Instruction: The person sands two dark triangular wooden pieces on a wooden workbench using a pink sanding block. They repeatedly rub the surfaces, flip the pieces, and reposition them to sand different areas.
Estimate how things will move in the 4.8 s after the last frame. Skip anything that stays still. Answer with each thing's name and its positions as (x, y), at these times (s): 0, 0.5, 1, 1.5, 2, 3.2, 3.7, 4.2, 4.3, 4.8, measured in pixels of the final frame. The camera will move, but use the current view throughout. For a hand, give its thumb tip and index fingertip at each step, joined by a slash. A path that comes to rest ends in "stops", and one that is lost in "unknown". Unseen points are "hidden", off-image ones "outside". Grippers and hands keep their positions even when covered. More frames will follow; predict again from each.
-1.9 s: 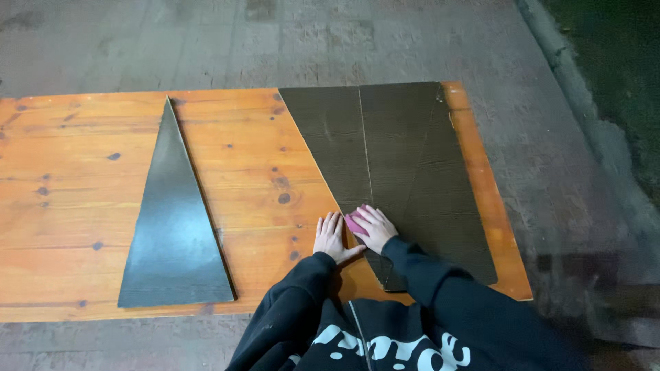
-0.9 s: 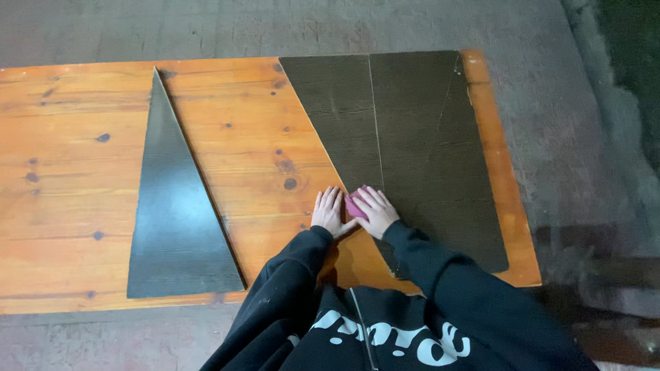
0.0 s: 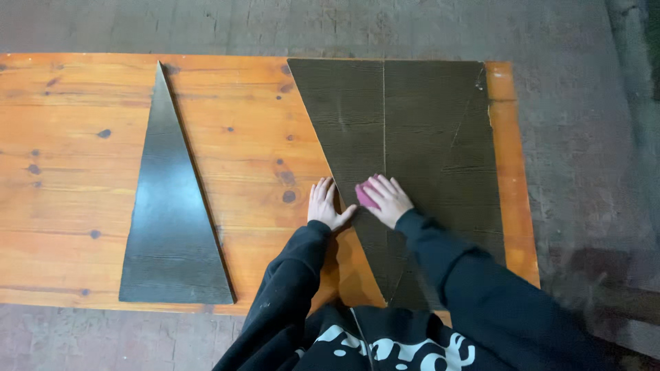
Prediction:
pink sanding cloth: (367, 194) (341, 164) (379, 114) (344, 70) (334, 95) (338, 138) (346, 171) (355, 210) (360, 216) (467, 266)
left hand: (359, 210)/(337, 180) (350, 185)/(328, 162) (340, 164)/(321, 148) (337, 157)/(318, 141) (337, 159)/(317, 144) (339, 165)/(324, 149) (337, 186)/(323, 159) (344, 226)/(337, 188) (343, 231)/(337, 193) (417, 251)/(418, 227)
right hand: (365, 206)/(362, 186) (344, 171)/(342, 152) (373, 122)/(376, 107) (338, 73)/(345, 59) (329, 102)/(328, 84) (331, 149)/(333, 129) (339, 182)/(341, 162) (350, 222)/(351, 206) (354, 230)/(356, 215) (465, 282)/(472, 268)

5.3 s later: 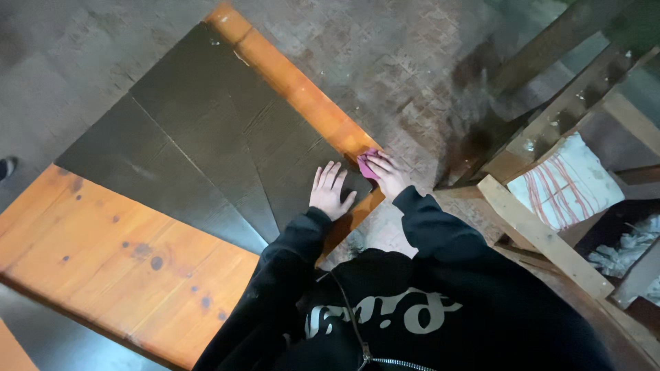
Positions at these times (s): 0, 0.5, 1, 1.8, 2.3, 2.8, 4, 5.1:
pink sanding cloth: (369, 165) (369, 166) (385, 169) stops
dark triangular wooden panel: (67, 348) (67, 348) (67, 348) (67, 348) (67, 348) (67, 348) (94, 362) (81, 370)
left hand: (356, 193)/(347, 172) (362, 191)/(352, 169) (330, 207)/(314, 189) (200, 334)/(178, 329) (164, 356)/(141, 356) (126, 363)/(100, 368) outside outside
right hand: (368, 171)/(365, 160) (365, 176)/(360, 156) (328, 201)/(321, 179) (220, 317)/(206, 302) (187, 332)/(170, 321) (154, 334)/(134, 326) outside/(90, 356) outside/(86, 354)

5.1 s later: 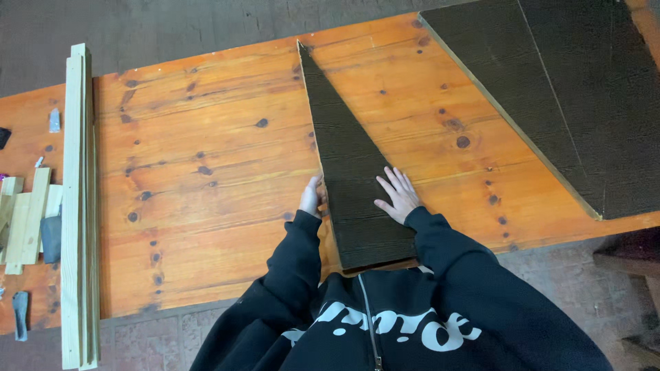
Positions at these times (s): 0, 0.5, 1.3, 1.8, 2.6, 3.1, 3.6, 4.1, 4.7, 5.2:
dark triangular wooden panel: (358, 189) (370, 187) (443, 161) (461, 155) (488, 163) (494, 162) stops
left hand: (322, 170)/(321, 183) (350, 165)/(333, 178) (409, 155)/(416, 166) (423, 144)/(433, 158) (446, 150)/(450, 164) (454, 151)/(458, 166) (453, 152)/(457, 169) (452, 152)/(451, 165) (460, 152)/(442, 171) (467, 150)/(445, 169)
right hand: (374, 202)/(376, 177) (383, 199)/(384, 177) (472, 176)/(469, 153) (474, 176)/(477, 153) (489, 179)/(489, 157) (497, 179)/(496, 158) (500, 180)/(499, 159) (499, 181)/(499, 159) (517, 167)/(525, 147) (519, 167)/(527, 147)

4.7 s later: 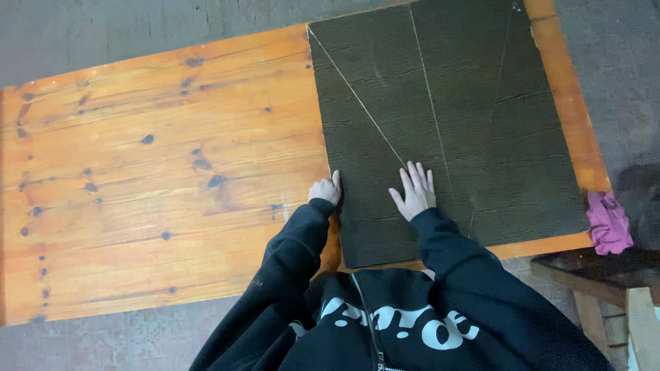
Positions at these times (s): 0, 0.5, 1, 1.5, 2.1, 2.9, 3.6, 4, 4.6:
pink sanding cloth: (608, 223) (608, 223) (608, 223) (608, 223) (608, 223) (608, 223) (596, 213) (595, 206) (477, 213)
left hand: (341, 171)/(332, 187) (340, 171)/(328, 187) (340, 173)/(329, 188) (334, 198)/(324, 210) (362, 223)/(351, 214) (531, 235)/(527, 217) (611, 236)/(626, 203) (604, 231)/(608, 198) (473, 226)/(462, 201)
right hand: (388, 190)/(398, 169) (389, 190)/(401, 169) (390, 191)/(402, 169) (393, 195)/(402, 171) (400, 225)/(405, 208) (566, 235)/(582, 226) (581, 231)/(614, 206) (592, 224)/(608, 206) (480, 226)/(480, 206)

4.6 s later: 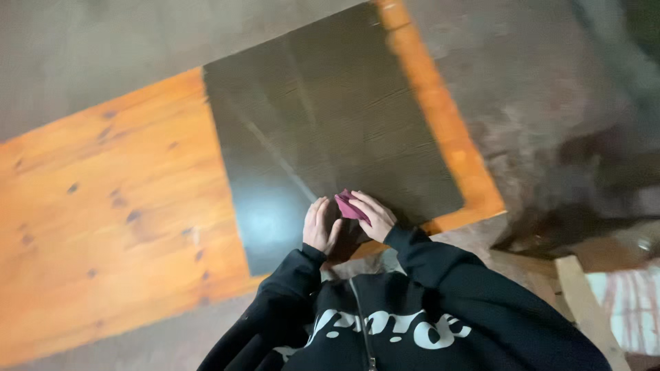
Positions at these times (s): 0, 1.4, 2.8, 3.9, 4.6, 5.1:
pink sanding cloth: (351, 207) (279, 243) (266, 190) (220, 149) (204, 112) (176, 73)
left hand: (341, 219)/(327, 198) (263, 272)/(240, 256) (244, 247)/(219, 231) (225, 190)/(210, 179) (217, 166)/(203, 158) (202, 162)/(193, 156)
right hand: (356, 218)/(348, 200) (280, 255)/(275, 240) (265, 202)/(265, 184) (226, 161)/(222, 146) (212, 125)/(208, 111) (184, 88)/(180, 73)

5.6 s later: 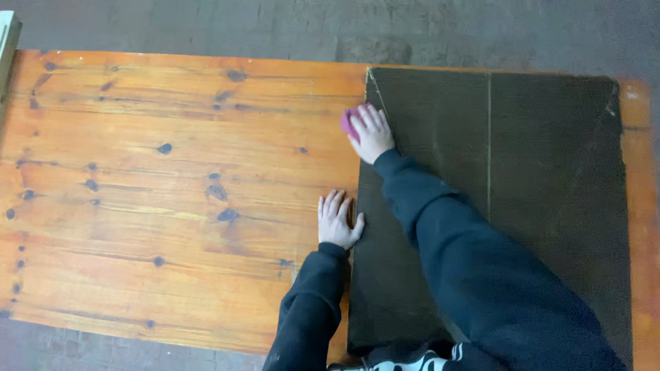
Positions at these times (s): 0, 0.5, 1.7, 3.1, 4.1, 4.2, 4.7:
pink sanding cloth: (353, 124) (365, 233) outside outside stops
dark triangular wooden panel: (399, 260) (399, 260) (399, 260) (399, 260) (401, 260) (402, 259) (386, 267)
left hand: (363, 216)/(351, 199) (352, 265)/(358, 257) outside (450, 336)/(443, 316) (358, 269)/(349, 269) (362, 264)/(342, 261) (340, 263)/(339, 271)
right hand: (350, 135)/(352, 116) (362, 245)/(358, 227) outside (492, 352)/(505, 334) (417, 364)/(437, 333) (418, 365)/(439, 333) (429, 347)/(455, 323)

